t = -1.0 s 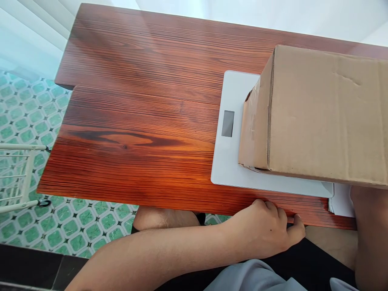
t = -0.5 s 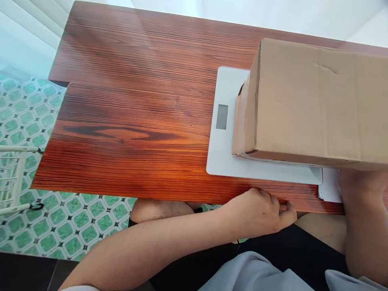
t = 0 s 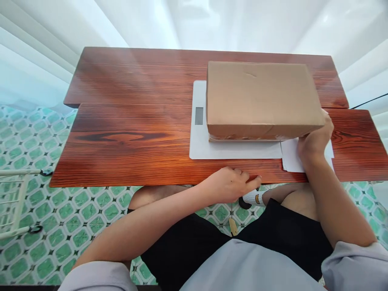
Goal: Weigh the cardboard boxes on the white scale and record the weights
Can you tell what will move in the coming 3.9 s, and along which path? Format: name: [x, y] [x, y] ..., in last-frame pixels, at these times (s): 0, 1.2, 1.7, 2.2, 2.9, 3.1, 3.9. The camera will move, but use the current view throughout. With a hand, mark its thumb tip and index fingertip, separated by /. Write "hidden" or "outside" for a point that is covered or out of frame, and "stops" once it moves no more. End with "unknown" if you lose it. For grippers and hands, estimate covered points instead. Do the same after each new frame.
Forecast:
brown cardboard box: [262, 100] [272, 107] [257, 105] [240, 92] [115, 107] [123, 115] [123, 120]
left hand: [241, 185]/[257, 179] [188, 93]/[182, 67] unknown
right hand: [317, 114]/[306, 120] [353, 96]/[321, 86] [322, 101]/[301, 86] unknown

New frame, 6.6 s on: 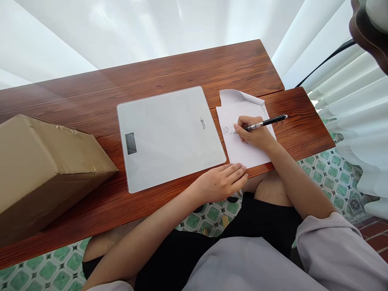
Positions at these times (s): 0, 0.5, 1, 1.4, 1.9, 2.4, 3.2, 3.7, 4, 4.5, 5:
brown cardboard box: [45, 174] [45, 174] [45, 174] [45, 174] [45, 174] [45, 174] [45, 174] [42, 172] [2, 162] [94, 102] [173, 117]
black marker pen: [266, 123] [266, 123] [265, 120] [258, 127] [246, 129] stops
left hand: [238, 182]/[246, 176] [237, 182]/[246, 176] [237, 182]/[246, 176] [236, 182]/[246, 176] [239, 183]/[247, 177] [194, 207]/[204, 194] outside outside outside outside unknown
right hand: [234, 125]/[243, 133] [234, 125]/[243, 133] [236, 125]/[244, 133] [249, 112]/[245, 109] [250, 116]/[236, 113] [252, 110]/[234, 89] [8, 152]/[52, 122] [34, 163]/[40, 141] outside [112, 86]/[108, 64] [209, 112]/[199, 99]

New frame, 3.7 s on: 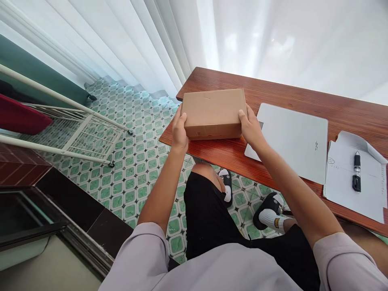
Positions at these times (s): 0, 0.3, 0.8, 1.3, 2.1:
brown cardboard box: [213, 114] [221, 102] [295, 100] [305, 128] [303, 132]
left hand: [186, 112]/[188, 102] [191, 103]/[192, 88] [264, 91]/[269, 74] unknown
right hand: [240, 110]/[239, 102] [254, 97]/[251, 89] [363, 105]/[349, 93] [374, 140]/[356, 129] [374, 145]/[349, 134]

